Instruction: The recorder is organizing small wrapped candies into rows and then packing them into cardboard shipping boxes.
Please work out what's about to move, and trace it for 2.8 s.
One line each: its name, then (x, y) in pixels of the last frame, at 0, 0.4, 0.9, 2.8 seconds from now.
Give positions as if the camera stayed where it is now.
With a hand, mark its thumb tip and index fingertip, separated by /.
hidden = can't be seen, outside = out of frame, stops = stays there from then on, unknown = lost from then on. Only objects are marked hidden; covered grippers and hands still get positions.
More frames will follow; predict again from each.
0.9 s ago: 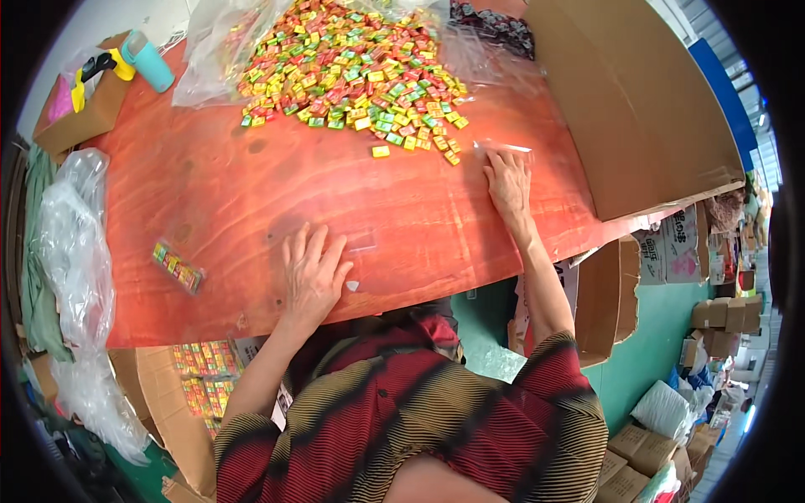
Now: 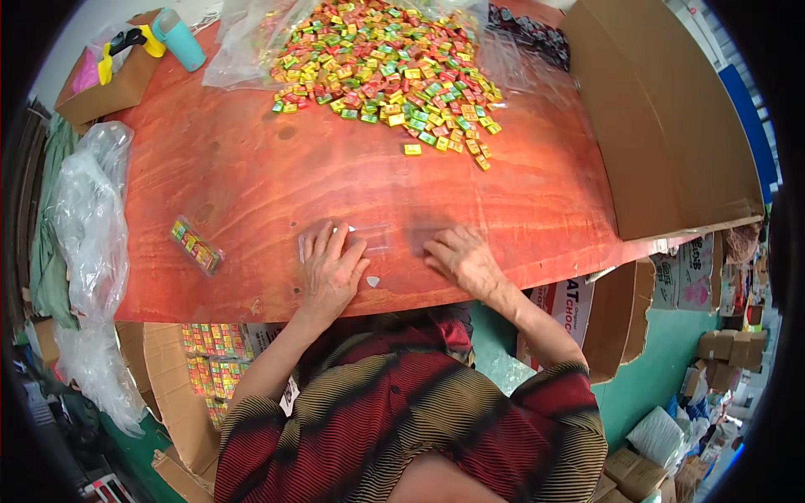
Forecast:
handful of wrapped candies: hidden (332, 102) (355, 149) (361, 177)
handful of wrapped candies: hidden (431, 126) (397, 149) (429, 162)
left hand: (364, 261)/(361, 244) (361, 136)/(351, 105) (365, 173)/(362, 144) (377, 185)/(367, 175)
right hand: (441, 254)/(434, 245) (419, 154)/(426, 119) (397, 176)/(386, 144) (424, 159)/(423, 147)

